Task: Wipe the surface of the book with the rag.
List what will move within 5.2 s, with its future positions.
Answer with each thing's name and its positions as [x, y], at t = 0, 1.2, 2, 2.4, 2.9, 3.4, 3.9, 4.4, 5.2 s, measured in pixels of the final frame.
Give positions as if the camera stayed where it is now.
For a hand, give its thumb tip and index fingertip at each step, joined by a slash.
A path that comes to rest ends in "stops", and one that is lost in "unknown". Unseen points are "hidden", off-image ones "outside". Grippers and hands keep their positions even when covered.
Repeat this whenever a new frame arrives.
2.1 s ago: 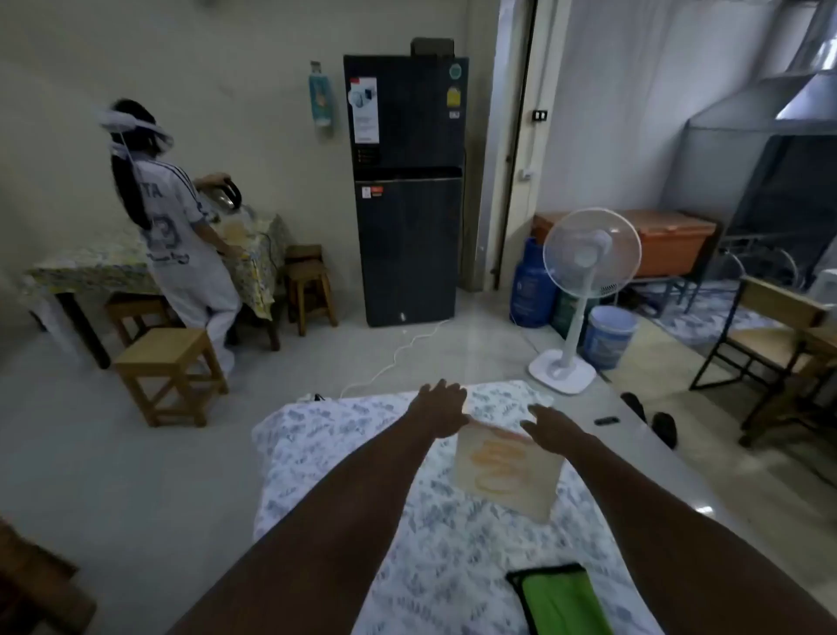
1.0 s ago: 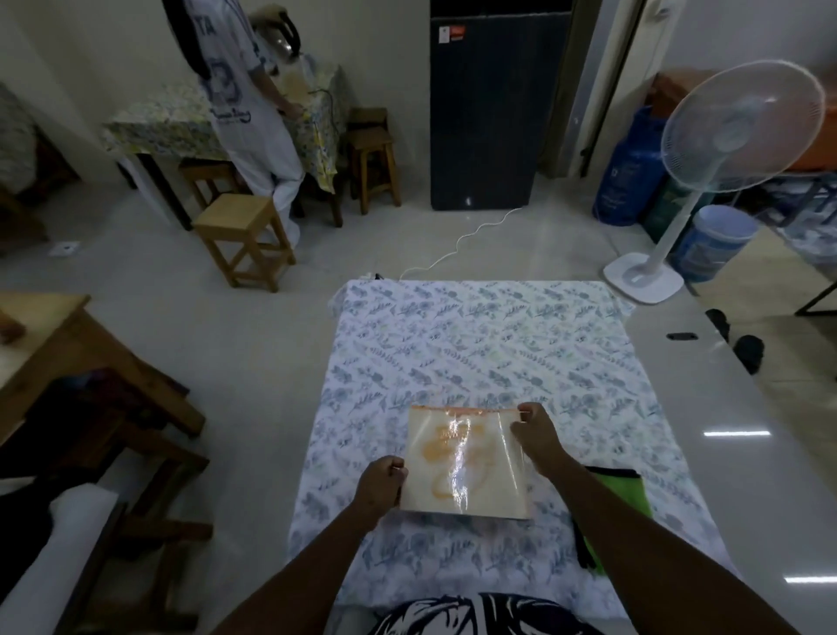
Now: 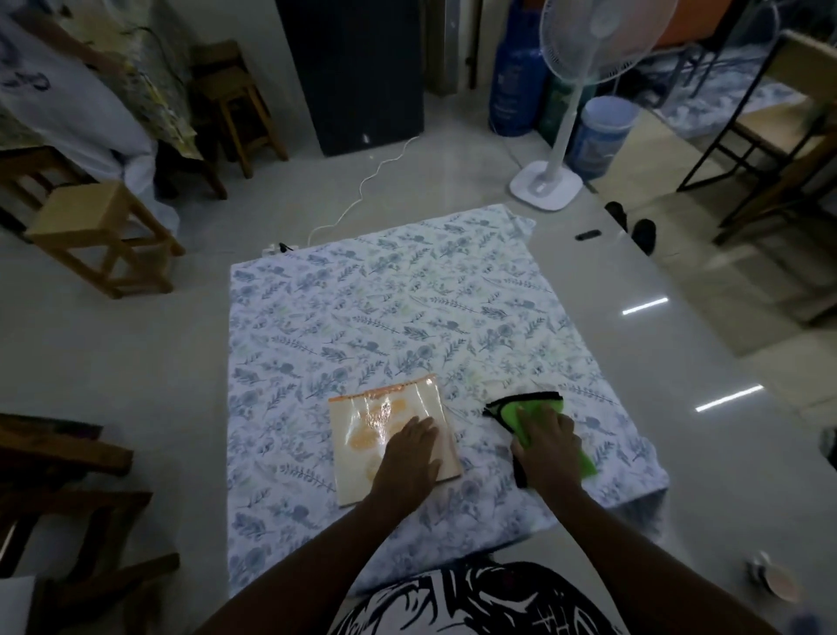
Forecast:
green rag with black trim: [539, 429] [418, 468] [387, 472] [377, 465] [358, 450] [350, 426] [396, 406] [404, 411] [439, 460]
left hand: [436, 460]/[432, 426] [353, 502]/[334, 440] [347, 495]/[333, 439] [353, 499]/[334, 438] [354, 502]/[303, 437] [354, 500]/[301, 438] [350, 504]/[329, 433] [340, 481]/[330, 429] [342, 477]/[329, 431]
right hand: [518, 452]/[526, 427] [422, 481]/[404, 463] [387, 478]/[372, 466] [381, 477]/[359, 462] [366, 454]/[344, 445] [345, 431]/[339, 419] [391, 405]/[384, 395] [410, 405]/[390, 389] [435, 473]/[418, 458]

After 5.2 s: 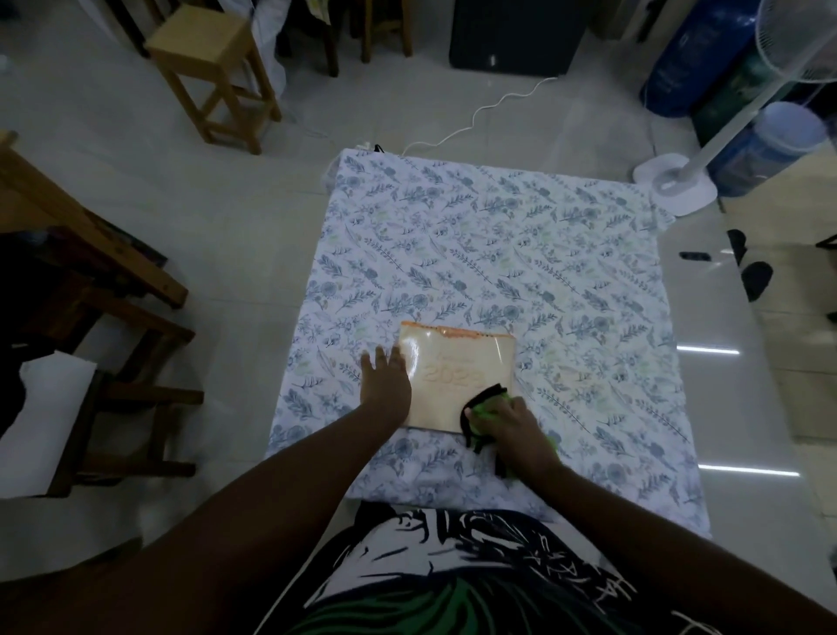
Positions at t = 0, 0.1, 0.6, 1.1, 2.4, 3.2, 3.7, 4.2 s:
green rag with black trim: [504, 424] [508, 391] [514, 416] [487, 389] [465, 374] [428, 349] [428, 351] [474, 411]
left hand: [395, 398]/[396, 351] [394, 397]/[397, 350] [390, 392]/[396, 351] [388, 401]/[396, 351] [391, 420]/[368, 344] [394, 419]/[355, 348] [394, 419]/[355, 347] [395, 418]/[392, 351]
right hand: [482, 431]/[471, 410] [494, 384]/[486, 370] [508, 413]/[496, 400] [463, 385]/[461, 370] [440, 377]/[430, 358] [406, 350]/[404, 335] [420, 346]/[404, 324] [467, 418]/[447, 394]

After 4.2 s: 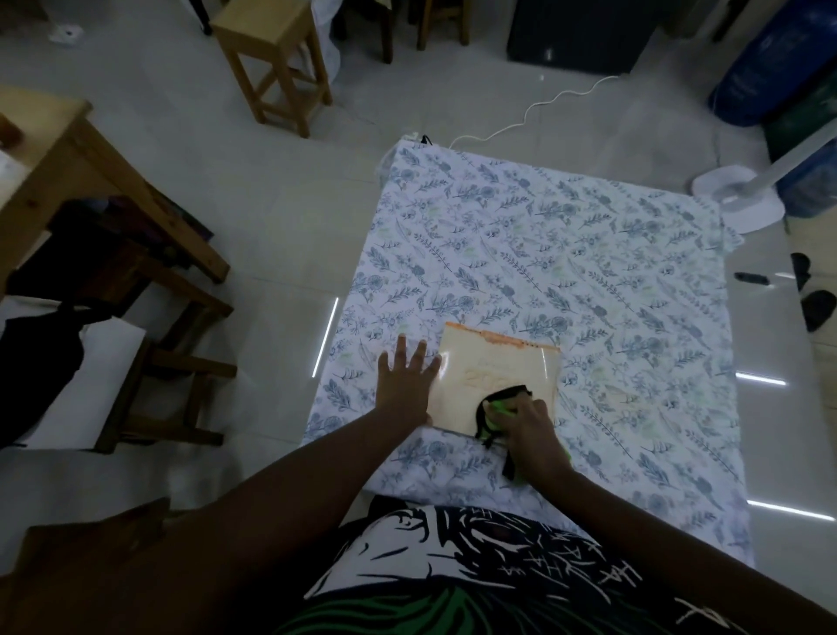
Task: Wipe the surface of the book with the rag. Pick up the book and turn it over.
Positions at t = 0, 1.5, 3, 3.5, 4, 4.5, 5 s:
cream book with orange spiral binding: [494, 384] [494, 384] [494, 384] [494, 384] [495, 386] [497, 389] [531, 328]
green rag with black trim: [513, 422] [566, 403] [461, 374] [581, 420] [650, 434] stops
left hand: [431, 419]/[434, 351] [429, 415]/[433, 351] [432, 421]/[407, 339] [453, 422]/[440, 361] [466, 381]/[437, 349] [451, 361]/[434, 360] [480, 294]/[476, 282]
right hand: [504, 427]/[486, 401] [537, 393]/[536, 381] [447, 383]/[432, 362] [578, 425]/[569, 392] [559, 404]/[572, 393] [552, 389]/[567, 403] [608, 325]/[603, 334]

